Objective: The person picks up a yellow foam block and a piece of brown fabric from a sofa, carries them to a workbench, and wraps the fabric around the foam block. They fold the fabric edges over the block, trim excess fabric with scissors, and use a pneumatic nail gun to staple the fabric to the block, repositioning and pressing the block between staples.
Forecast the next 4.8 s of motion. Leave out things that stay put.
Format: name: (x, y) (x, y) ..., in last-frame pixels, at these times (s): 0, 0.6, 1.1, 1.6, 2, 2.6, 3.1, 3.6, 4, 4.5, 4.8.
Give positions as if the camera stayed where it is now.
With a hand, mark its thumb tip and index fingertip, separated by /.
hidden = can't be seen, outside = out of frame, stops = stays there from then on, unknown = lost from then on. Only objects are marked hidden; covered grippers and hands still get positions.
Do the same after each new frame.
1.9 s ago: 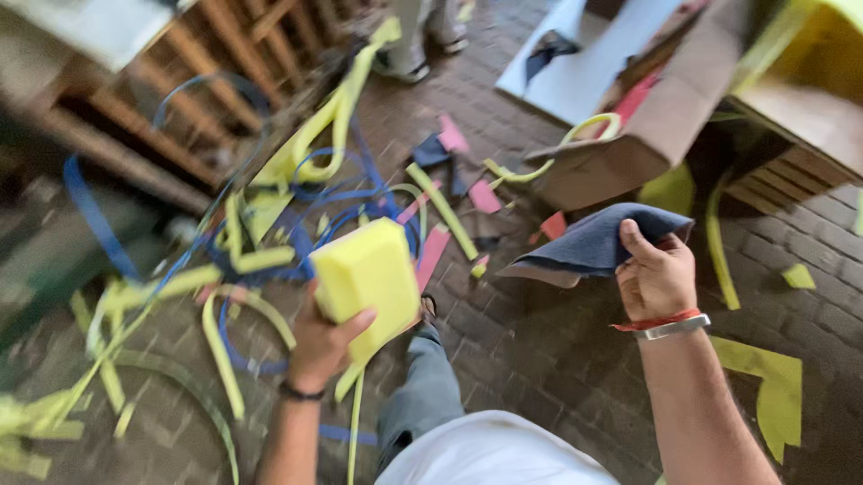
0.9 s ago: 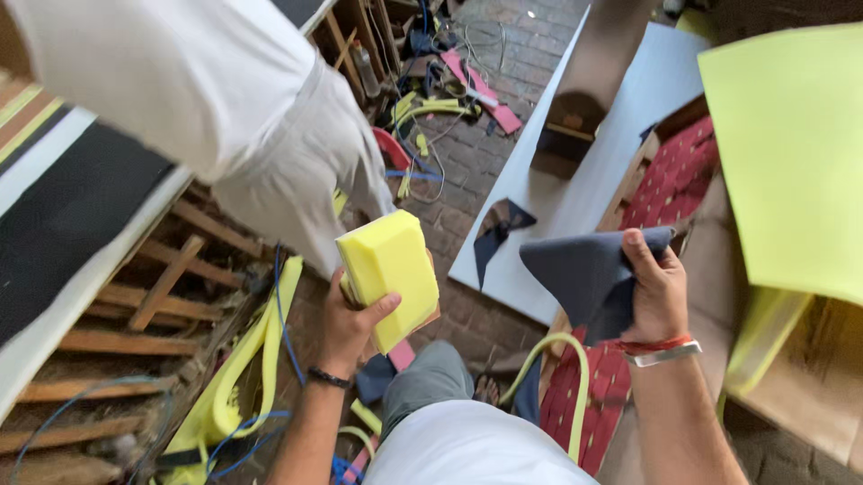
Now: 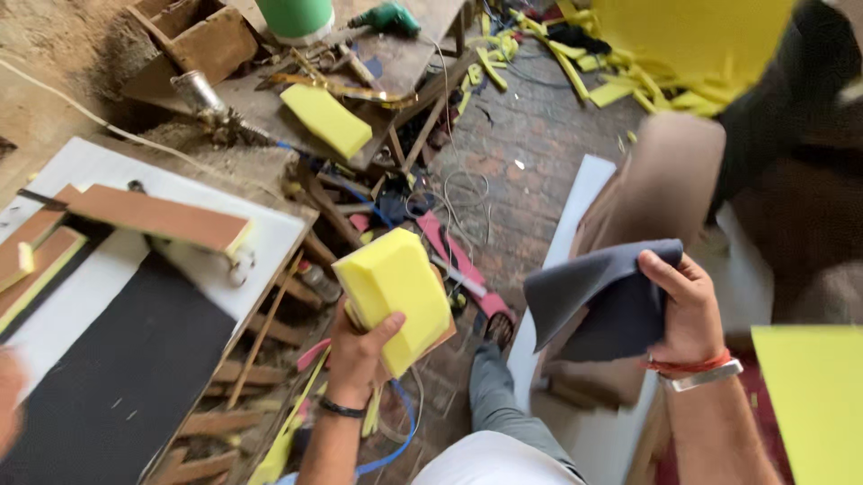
yellow foam block with wooden backing: (440, 334) (470, 55) outside outside outside outside outside outside outside outside hidden
yellow beveled foam block: (394, 296) (414, 97) outside outside outside stops
brown fabric piece with navy backing: (614, 330) (596, 25) outside outside outside outside outside outside outside outside outside
navy fabric piece: (587, 280) (571, 46) outside outside outside stops
left hand: (400, 314)/(381, 287) (424, 63)/(415, 66) outside outside outside outside outside outside/(417, 8) outside outside (422, 4)/(419, 15)
right hand: (649, 260)/(642, 257) outside outside outside outside outside outside outside outside outside outside

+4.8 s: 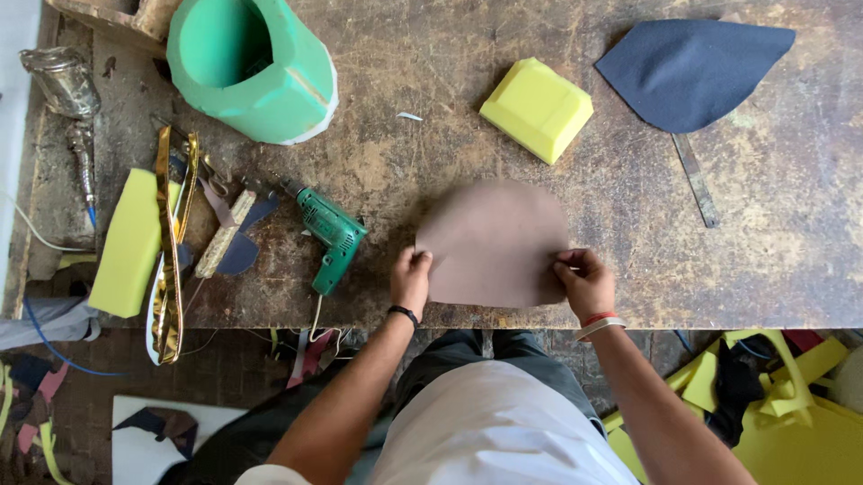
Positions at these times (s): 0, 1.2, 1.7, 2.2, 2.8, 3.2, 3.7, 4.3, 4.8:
brown fabric piece with navy backing: (494, 245) (496, 254) (495, 249) (490, 244) (432, 237) (460, 232) (614, 261) (588, 236) (582, 237)
left hand: (430, 248)/(427, 243) (427, 259)/(416, 253) (451, 260)/(444, 242) (448, 230)/(458, 223) (389, 228)/(368, 214) (365, 252)/(309, 221) (548, 274)/(560, 230) (597, 227)/(575, 189) (582, 212)/(569, 184)
right hand: (556, 259)/(559, 252) (565, 262)/(566, 249) (549, 267)/(553, 251) (523, 242)/(516, 234) (452, 246)/(461, 241) (491, 241)/(490, 236) (629, 272)/(642, 270) (601, 245)/(602, 237) (609, 200)/(595, 212)

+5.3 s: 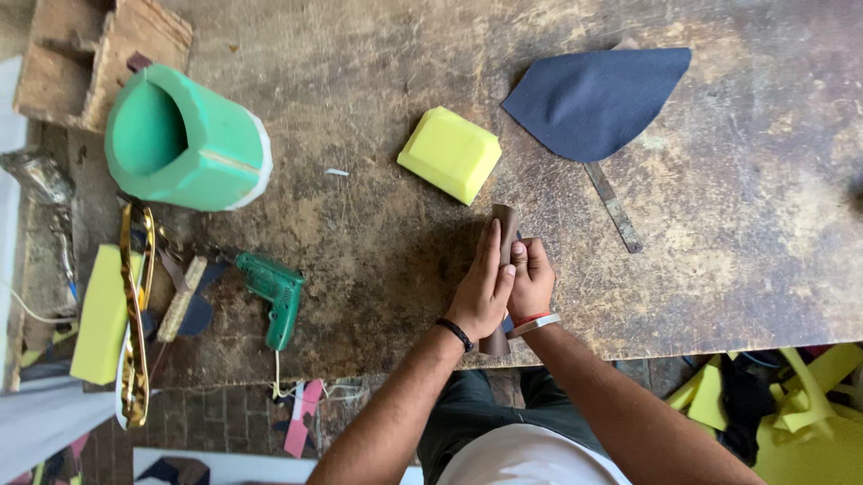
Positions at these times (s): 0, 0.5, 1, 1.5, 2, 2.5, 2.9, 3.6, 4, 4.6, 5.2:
brown fabric piece with navy backing: (502, 263) (493, 278) (492, 270) (492, 271) (491, 266) (491, 258) (495, 261) (514, 272) (545, 283) (493, 285) (502, 300)
blue pneumatic staple gun: outside outside outside (566, 263) (564, 263) (546, 307) (549, 297) (655, 264) (654, 273) stops
left hand: (511, 267)/(489, 218) (500, 272)/(483, 221) (496, 268)/(478, 217) (500, 267)/(484, 210) (499, 266)/(482, 210) (501, 265)/(480, 211) (519, 252)/(483, 204) (537, 262)/(497, 212) (519, 264)/(492, 234) (497, 304)/(478, 242) (488, 259)/(492, 231)
right hand: (516, 242)/(511, 253) (838, 212)/outside (822, 235)/outside (574, 290)/(584, 266) (566, 288)/(586, 273) (563, 331)/(561, 300) (560, 318)/(564, 287) (614, 280)/(630, 240) (548, 302)/(545, 294) (520, 285)/(508, 274) (530, 249)/(514, 247)

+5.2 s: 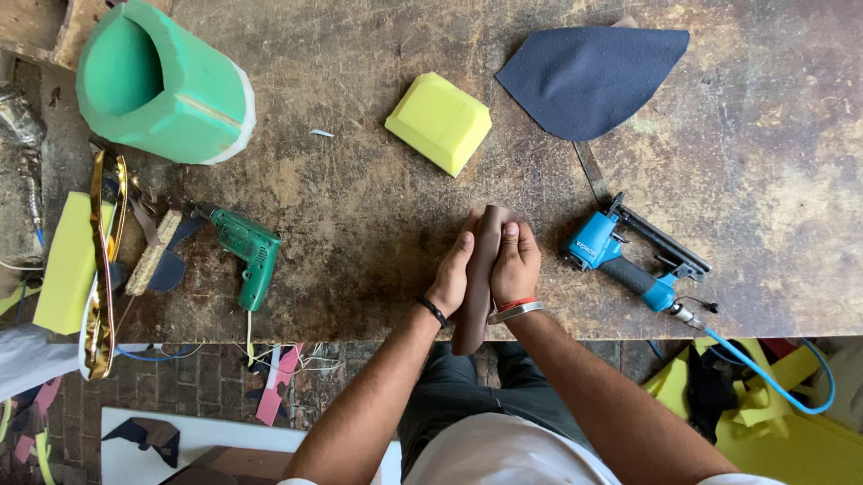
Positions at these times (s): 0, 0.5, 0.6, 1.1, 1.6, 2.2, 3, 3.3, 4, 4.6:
brown fabric piece with navy backing: (480, 273) (465, 244) (463, 243) (484, 247) (487, 251) (496, 262) (496, 245) (479, 250) stops
blue pneumatic staple gun: (631, 259) (631, 259) (631, 259) (625, 249) (538, 259) (608, 251) (605, 250) (605, 250) (535, 277) (520, 285)
left hand: (469, 229)/(476, 204) (475, 248)/(448, 215) (472, 251)/(451, 217) (484, 252)/(468, 206) (484, 255)/(479, 203) (515, 257)/(483, 209) (489, 266)/(469, 226) (484, 283)/(451, 240) (474, 280)/(448, 230) (472, 283)/(451, 234)
right hand: (512, 223)/(497, 221) (481, 215)/(472, 222) (474, 219)/(473, 227) (583, 271)/(618, 223) (534, 282)/(552, 271) (549, 264)/(561, 234) (501, 257)/(492, 272) (484, 251)/(479, 264) (537, 299)/(564, 287) (528, 307)/(538, 281)

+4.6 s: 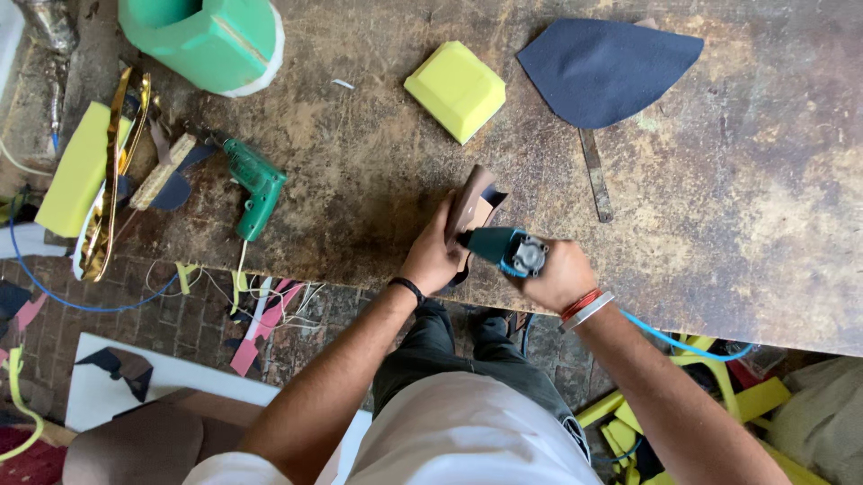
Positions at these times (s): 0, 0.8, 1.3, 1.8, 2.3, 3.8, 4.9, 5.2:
yellow foam block with wooden backing: (477, 218) (366, 215) (365, 210) (365, 210) (365, 210) (384, 224) (393, 227) (396, 227)
brown fabric piece with navy backing: (468, 210) (365, 219) (371, 212) (371, 212) (371, 212) (386, 222) (394, 225) (397, 224)
blue pneumatic staple gun: (506, 249) (582, 238) stops
large metal scissors: hidden hidden (153, 120) (164, 97) (260, 165) (410, 217) (423, 221) (427, 221)
left hand: (461, 246)/(449, 197) (356, 224)/(343, 209) (174, 121)/(173, 123) (172, 111)/(181, 98) (260, 212)/(271, 216) (363, 194)/(364, 191) (371, 186)/(372, 185) (375, 184)/(375, 183)
right hand: (511, 271)/(524, 250) (435, 231)/(438, 207) (311, 199)/(314, 180) (314, 206)/(324, 188) (276, 239)/(264, 218) (424, 242)/(443, 230) (437, 248)/(456, 238) (437, 252)/(458, 237)

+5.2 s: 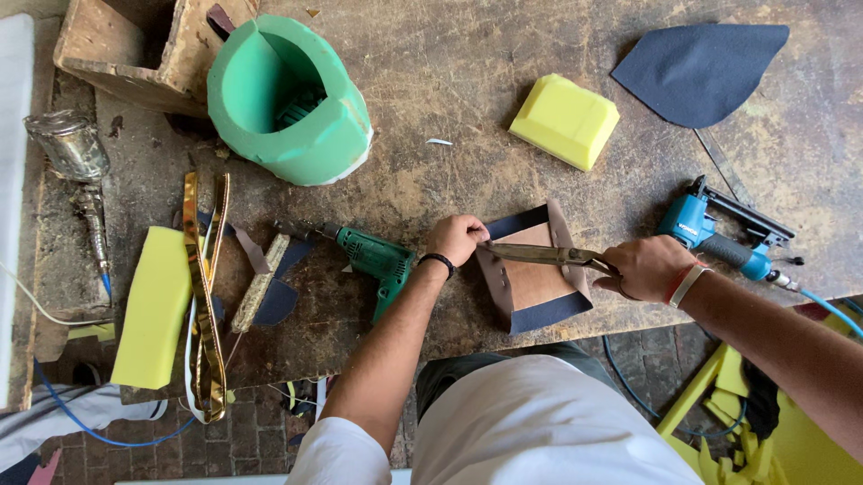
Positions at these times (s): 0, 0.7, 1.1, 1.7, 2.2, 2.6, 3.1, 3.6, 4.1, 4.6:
large metal scissors: (564, 256) (558, 252) (560, 280) (492, 263) (475, 262) (546, 297) (533, 278) (542, 279) (578, 292) (586, 279)
small navy fabric scrap: hidden hidden hidden (459, 235) (447, 238) (420, 197) stops
left hand: (486, 233)/(484, 232) (491, 229)/(488, 228) (475, 227)/(472, 236) (462, 237)/(449, 227) (448, 242)/(439, 230) (518, 216)/(509, 208) (555, 211)/(547, 212) (552, 211)/(543, 215) (558, 240)/(548, 239) (559, 243)/(549, 244)
right hand: (593, 285)/(602, 264) (591, 277)/(606, 263) (591, 320)/(611, 336) (502, 291)/(513, 318) (476, 295)/(489, 317) (554, 335)/(540, 363) (522, 308)/(513, 332) (533, 307)/(525, 332) (596, 326)/(584, 353) (603, 313)/(606, 341)

